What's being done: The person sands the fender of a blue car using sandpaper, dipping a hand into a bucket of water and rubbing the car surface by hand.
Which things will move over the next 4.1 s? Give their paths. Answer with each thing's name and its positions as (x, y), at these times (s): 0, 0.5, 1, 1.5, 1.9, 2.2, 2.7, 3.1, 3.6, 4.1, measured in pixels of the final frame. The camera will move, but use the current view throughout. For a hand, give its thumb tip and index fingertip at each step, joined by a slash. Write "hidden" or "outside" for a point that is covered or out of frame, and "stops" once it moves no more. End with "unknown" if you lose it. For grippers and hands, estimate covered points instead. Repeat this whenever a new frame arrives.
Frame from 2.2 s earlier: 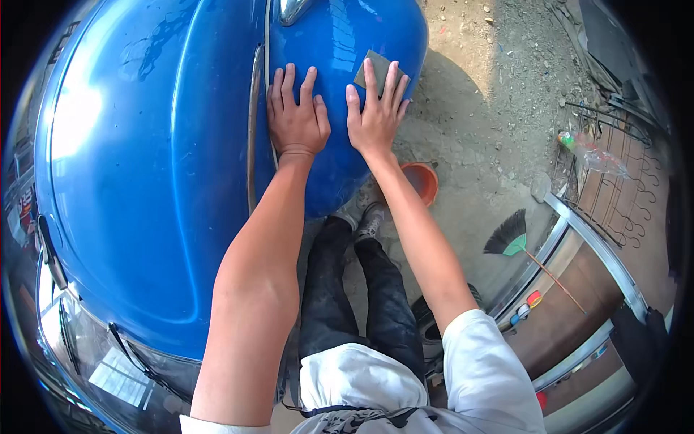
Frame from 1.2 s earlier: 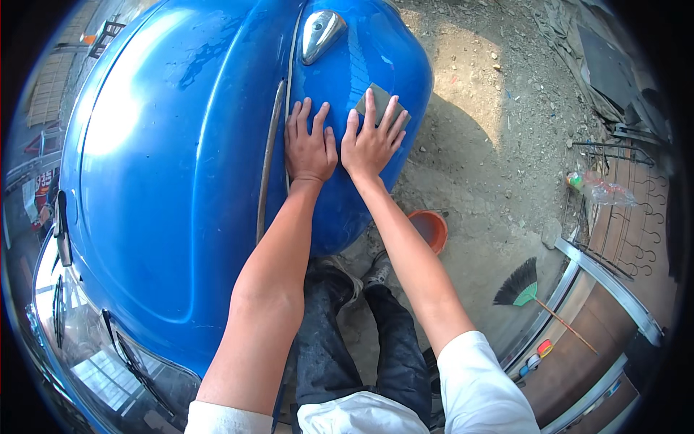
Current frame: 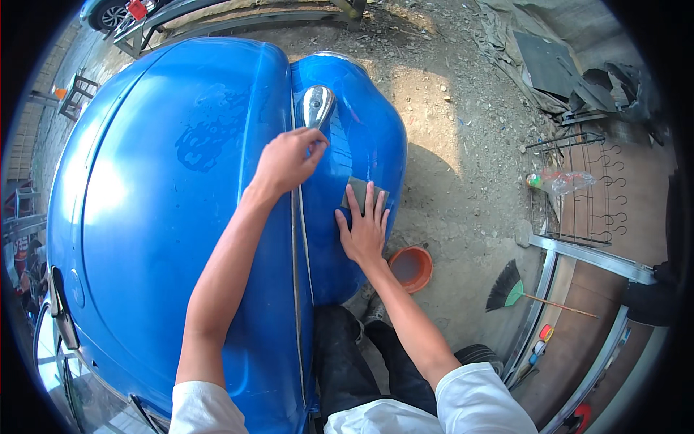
gray sandpaper sheet: (364, 196) (371, 169) (346, 162) (334, 204) (352, 209) (364, 197) (377, 203) (395, 193) (405, 175) (361, 198)
left hand: (322, 147)/(322, 143) (296, 98)/(308, 97) (298, 104)/(308, 100) (286, 104)/(294, 102) (291, 104)/(298, 101) (290, 105)/(297, 100) (288, 103)/(296, 99) (293, 103)/(301, 100) (302, 108)/(308, 106) (282, 116)/(288, 114)
right hand: (339, 209)/(350, 183) (344, 181)/(353, 157) (319, 177)/(323, 154) (314, 219)/(313, 197) (331, 215)/(332, 193) (344, 212)/(352, 190) (363, 208)/(375, 188) (384, 192)/(395, 175) (398, 166)/(413, 161) (335, 213)/(346, 187)

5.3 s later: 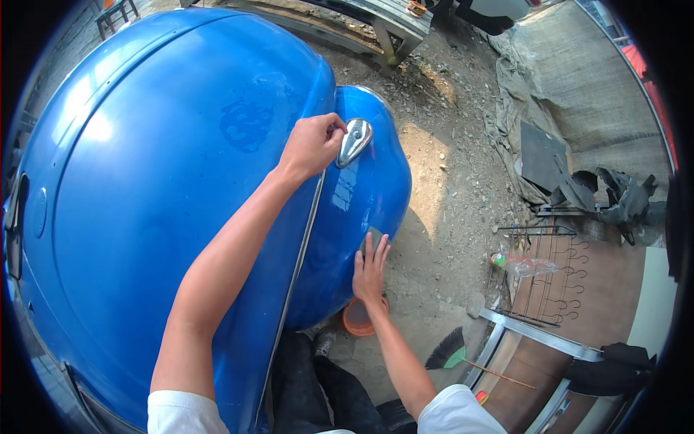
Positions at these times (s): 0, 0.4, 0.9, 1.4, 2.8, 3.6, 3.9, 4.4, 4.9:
gray sandpaper sheet: (372, 243) (364, 247) (370, 238) (377, 229) (329, 264) (348, 281) (350, 290) (352, 305) (358, 277)
left hand: (337, 130)/(340, 130) (342, 126)/(345, 125) (353, 123)/(358, 122) (355, 120)/(360, 117) (348, 126)/(351, 122) (347, 119)/(345, 119) (351, 116)/(352, 117) (342, 118)/(343, 119) (342, 117)/(344, 119)
right hand: (357, 252)/(369, 232) (339, 259)/(351, 234) unknown

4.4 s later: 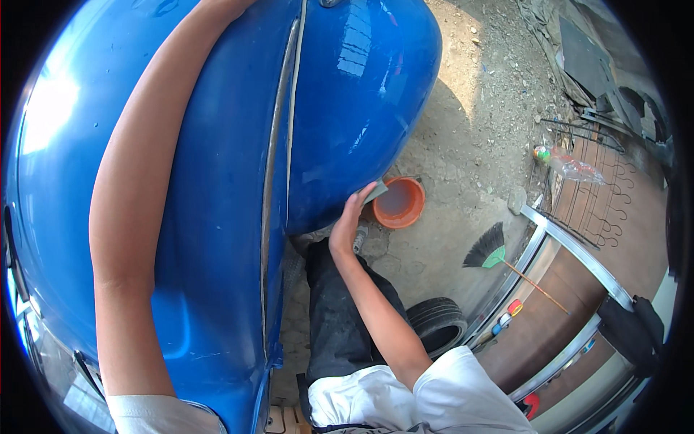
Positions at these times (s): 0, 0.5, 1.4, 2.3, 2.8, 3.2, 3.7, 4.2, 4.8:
gray sandpaper sheet: (372, 193) (375, 156) (361, 163) (360, 118) (416, 71) (404, 81) (389, 92) (385, 92) (413, 65)
right hand: (357, 194)/(374, 182) (340, 173)/(376, 151) (352, 173)/(375, 153) (361, 94)/(391, 73) (418, 42)/(438, 34) (457, 62)/(467, 61) (406, 49)/(424, 38) (390, 47)/(408, 29) (411, 43)/(430, 35)

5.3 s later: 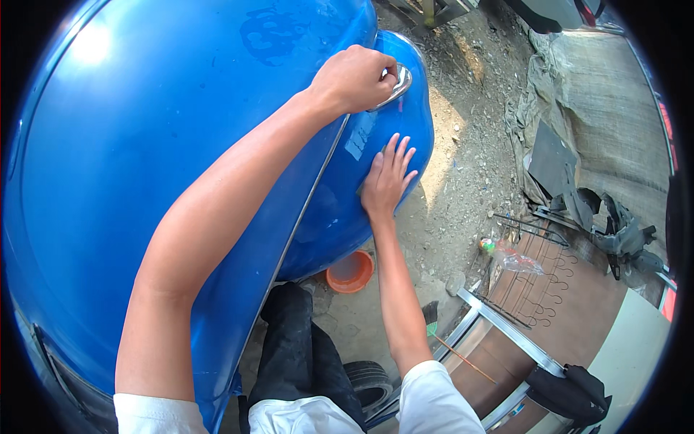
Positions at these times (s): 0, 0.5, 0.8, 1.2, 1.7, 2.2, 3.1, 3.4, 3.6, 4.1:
gray sandpaper sheet: (377, 174) (366, 180) (391, 165) (394, 164) (362, 185) (370, 180) (363, 133) (364, 128) (363, 135) (373, 127)
right hand: (385, 158)/(404, 141) (369, 158)/(387, 137) (393, 142)/(414, 131) (400, 138)/(420, 130) (372, 156)/(394, 137) (366, 159)/(390, 136) (338, 144)/(355, 124) (344, 139)/(358, 120) (344, 141)/(358, 120) (350, 134)/(362, 114)

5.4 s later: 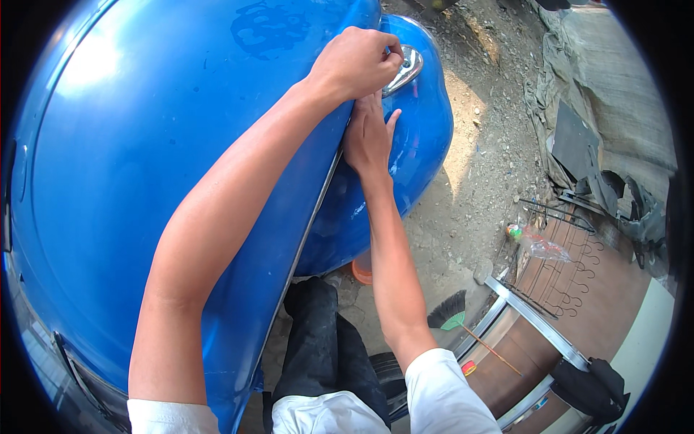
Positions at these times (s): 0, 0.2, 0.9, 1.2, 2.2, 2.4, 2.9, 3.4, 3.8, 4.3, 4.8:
gray sandpaper sheet: (369, 106) (359, 124) (361, 116) (358, 113) (358, 135) (396, 122) (419, 128) (393, 166) (393, 149) (383, 173) (388, 177)
left hand: (391, 58)/(393, 56) (390, 59)/(395, 57) (388, 56)/(392, 54) (388, 45)/(393, 43) (382, 42)/(387, 42) (391, 42)/(397, 43) (387, 48)/(392, 48) (381, 45)/(379, 47) (379, 44)/(377, 47) (382, 46)/(380, 47) (379, 41)/(377, 41)
right hand: (357, 99)/(367, 80) (348, 125)/(367, 104) (355, 112)/(368, 102) (352, 109)/(366, 101) (344, 151)/(354, 126) (383, 135)/(394, 114) (403, 141)/(415, 123) (384, 173)/(397, 149) (380, 159)/(404, 137) (361, 184)/(386, 159) (367, 182)/(393, 159)

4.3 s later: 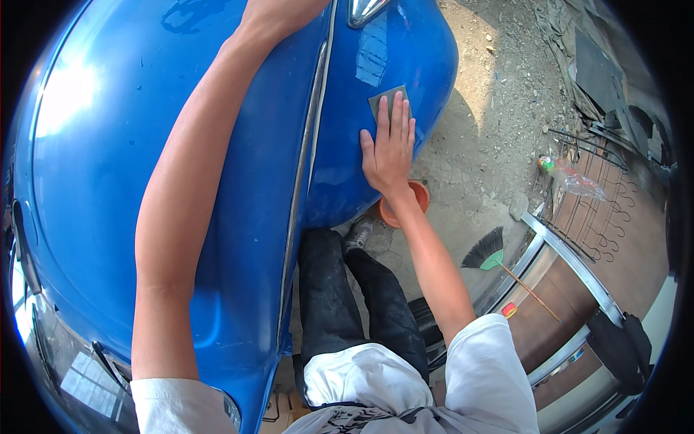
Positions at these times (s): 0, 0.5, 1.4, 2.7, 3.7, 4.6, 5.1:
gray sandpaper sheet: (390, 106) (396, 109) (440, 78) (407, 43) (447, 27) (408, 52) (354, 127)
right hand: (367, 122)/(391, 91) (373, 118)/(399, 90) (415, 83)/(439, 67) (392, 57)/(412, 38) (429, 24)/(445, 19) (366, 79)/(390, 50) (351, 140)/(356, 110)

